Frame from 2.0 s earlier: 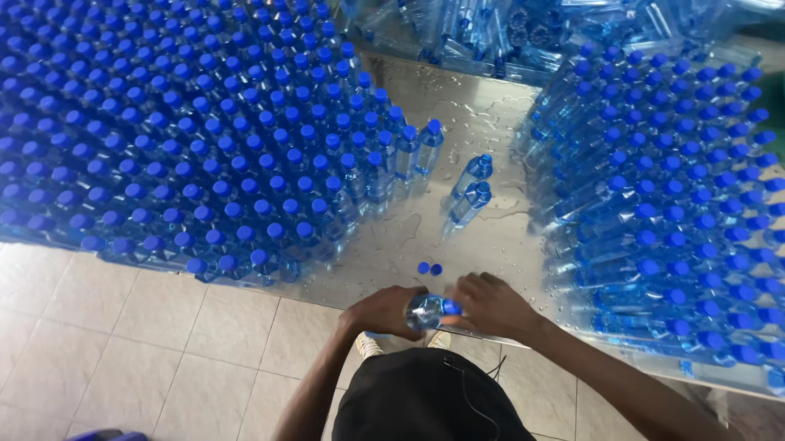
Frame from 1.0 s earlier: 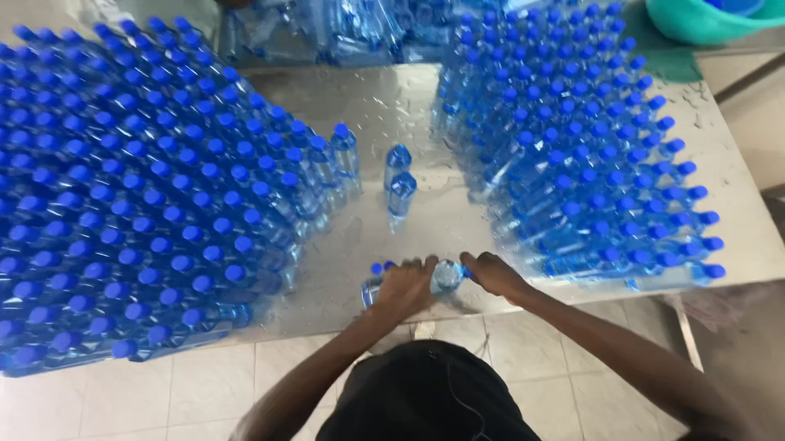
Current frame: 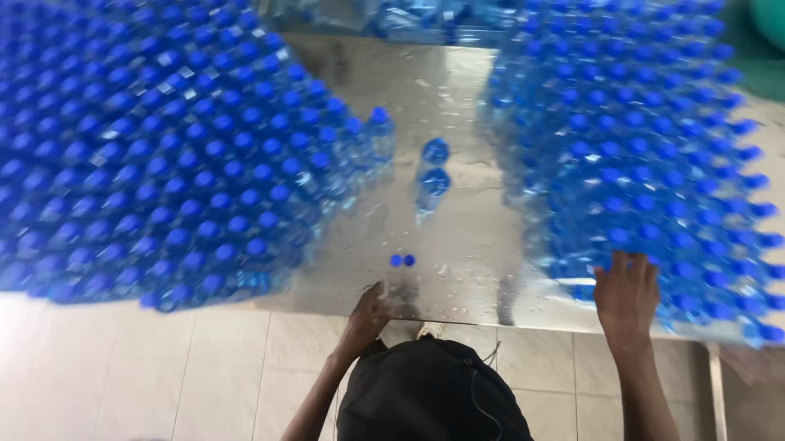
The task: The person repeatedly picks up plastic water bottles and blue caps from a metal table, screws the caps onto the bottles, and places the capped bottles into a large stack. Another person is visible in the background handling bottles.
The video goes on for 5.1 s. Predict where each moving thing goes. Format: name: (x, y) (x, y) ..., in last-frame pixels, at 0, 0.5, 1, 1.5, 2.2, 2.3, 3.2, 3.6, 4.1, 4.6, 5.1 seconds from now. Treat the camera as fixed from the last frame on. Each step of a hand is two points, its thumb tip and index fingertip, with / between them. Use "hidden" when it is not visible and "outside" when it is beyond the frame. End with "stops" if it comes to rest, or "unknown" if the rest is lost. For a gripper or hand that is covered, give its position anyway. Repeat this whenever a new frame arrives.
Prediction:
clear water bottle with blue cap: (595, 290) (603, 290) (612, 290) (620, 290) (620, 290) (620, 290) (620, 290) (620, 290) (620, 290) (620, 290) (601, 289)
clear water bottle with blue cap: hidden (275, 256) (318, 275) (396, 271) (408, 264) (409, 269) (424, 299) (481, 305) (577, 333) (693, 327) (679, 332)
left hand: (392, 311)/(380, 282) (313, 333)/(295, 312) (333, 293)/(288, 264) (418, 261)/(403, 245) (427, 298)/(415, 246) (424, 302)/(416, 252) (439, 325)/(443, 288) (481, 329)/(498, 294) (593, 371)/(607, 319) (588, 310)/(560, 285) (593, 312)/(591, 301)
right hand: (599, 271)/(616, 258) (272, 274)/(291, 238) (319, 289)/(332, 251) (424, 285)/(426, 253) (434, 256)/(429, 237) (433, 268)/(433, 245) (460, 268)/(479, 297) (519, 287)/(529, 321) (609, 343)/(617, 342) (721, 327)/(742, 336) (630, 321)/(664, 311)

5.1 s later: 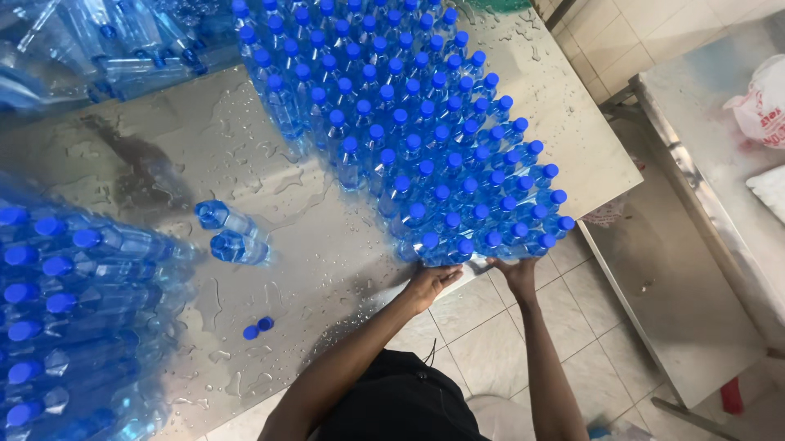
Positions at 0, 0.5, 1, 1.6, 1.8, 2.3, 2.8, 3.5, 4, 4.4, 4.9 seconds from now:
clear water bottle with blue cap: (444, 254) (398, 257) (456, 242) hidden hidden hidden hidden hidden hidden hidden hidden
clear water bottle with blue cap: (522, 249) (475, 237) (533, 238) hidden hidden hidden hidden hidden hidden hidden hidden
clear water bottle with blue cap: hidden hidden hidden hidden hidden (118, 367) (196, 405) (242, 380) (261, 400) (285, 358) (339, 339)
left hand: (456, 268)/(454, 257) (414, 266)/(405, 255) (466, 254)/(455, 243) (281, 357)/(282, 335) (202, 435)/(196, 416) (209, 420)/(194, 411) (234, 392)/(181, 373) (267, 372)/(231, 353) (270, 436)/(268, 375) (308, 363)/(288, 333) (352, 359)/(344, 317)
right hand: (486, 259)/(506, 237) (438, 246)/(469, 221) (505, 245)/(561, 230) (385, 315)/(398, 292) (251, 339)/(243, 327) (115, 385)/(114, 333) (211, 421)/(199, 364) (256, 339)/(233, 334) (295, 355)/(291, 338) (288, 311)/(337, 323) (359, 286)/(389, 308)

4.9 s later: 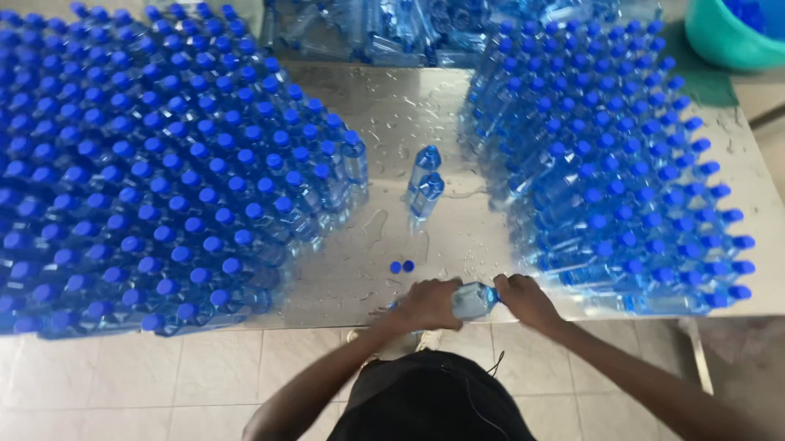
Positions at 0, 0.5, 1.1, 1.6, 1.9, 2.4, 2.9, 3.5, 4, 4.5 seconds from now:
clear water bottle with blue cap: (456, 303) (516, 329) (588, 327) (610, 303) stops
clear water bottle with blue cap: hidden hidden hidden hidden hidden (333, 186) (355, 243) (383, 276) (378, 271) (382, 254)
left hand: (462, 324)/(463, 290) (524, 350)/(533, 322) (597, 351)/(591, 303) (406, 309)/(406, 300) (382, 312)/(380, 303) (296, 359)/(296, 348) (336, 290)/(322, 275) (386, 266)/(366, 260) (405, 272)/(372, 258) (406, 271)/(379, 246)
right hand: (496, 265)/(510, 298) (570, 316)/(577, 345) (623, 334)/(636, 330) (632, 299)/(643, 295) (543, 272)/(561, 252) (321, 200)/(343, 171) (349, 247)/(365, 234) (385, 273)/(383, 262) (378, 293)/(385, 256) (421, 261)/(415, 246)

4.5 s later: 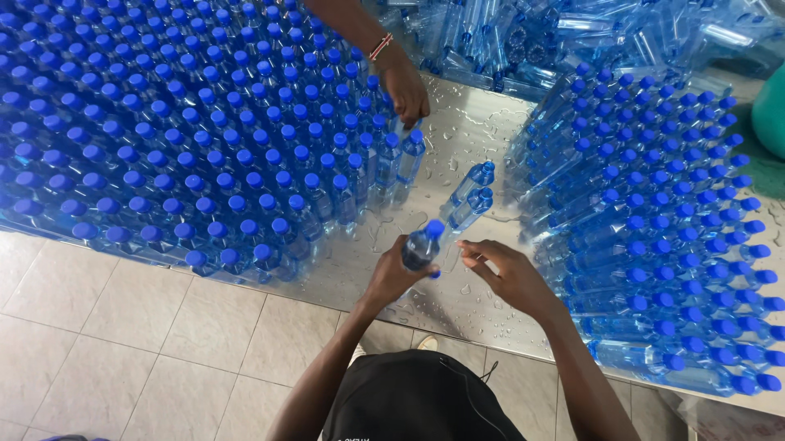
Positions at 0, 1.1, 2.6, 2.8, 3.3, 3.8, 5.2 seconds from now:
clear water bottle with blue cap: (421, 249) (418, 272) (427, 280) (433, 280) (448, 315) (483, 291) (574, 233)
left hand: (442, 269)/(417, 241) (426, 297)/(424, 256) (435, 312)/(440, 268) (438, 309)/(438, 268) (460, 343)/(469, 310) (487, 300)/(505, 287) (576, 245)/(572, 215)
right hand: (465, 261)/(460, 247) (450, 280)/(445, 256) (444, 291)/(458, 264) (458, 283)/(476, 286) (482, 318)/(499, 305) (525, 302)/(527, 320) (579, 227)/(595, 221)

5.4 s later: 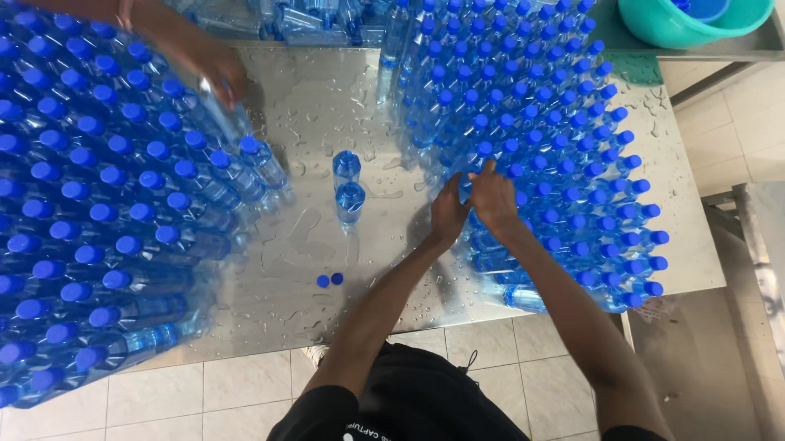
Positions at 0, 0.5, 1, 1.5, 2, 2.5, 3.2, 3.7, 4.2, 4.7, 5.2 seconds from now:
clear water bottle with blue cap: hidden hidden (201, 243) (260, 297) (285, 296) (299, 290) (297, 329) (323, 339) (398, 284) (449, 250) hidden
left hand: (472, 201)/(462, 174) (406, 287)/(390, 250) (228, 372)/(206, 356) (283, 310)/(224, 268) (307, 294)/(287, 269) (316, 305)/(303, 269) (301, 364)/(307, 309) (338, 370)/(343, 309) (392, 293)/(410, 273) (448, 283)/(431, 225) (305, 356)/(284, 330)
right hand: (469, 178)/(490, 169) (449, 193)/(465, 172) (194, 257)/(216, 227) (272, 309)/(273, 269) (293, 306)/(278, 289) (325, 306)/(325, 272) (332, 325)/(328, 288) (352, 308)/(373, 305) (441, 275)/(458, 295) (462, 239)/(467, 227) (382, 218)/(379, 209)

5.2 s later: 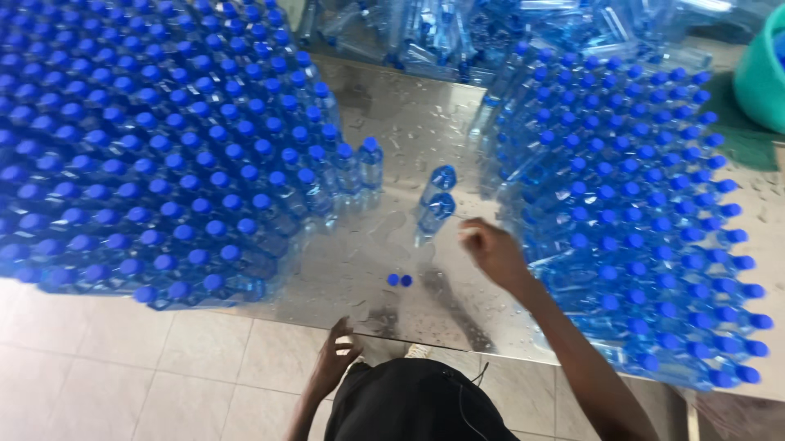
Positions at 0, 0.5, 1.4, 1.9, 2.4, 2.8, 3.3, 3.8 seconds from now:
clear water bottle with blue cap: (370, 165) (379, 181) (379, 264) (392, 284) (382, 344) (411, 342) (457, 306) (537, 293)
left hand: (363, 345)/(348, 316) (342, 334)/(327, 304) (397, 269)/(387, 245) (390, 313)/(398, 264) (380, 366)/(423, 344) (417, 364)/(448, 340) (461, 315)/(475, 296) (540, 319)/(535, 268)
right hand: (466, 233)/(463, 225) (367, 192)/(383, 168) (386, 256)/(409, 252) (410, 270)/(428, 264) (423, 353)/(441, 336) (450, 347)/(469, 326) (504, 303)/(512, 334) (542, 296)/(546, 279)

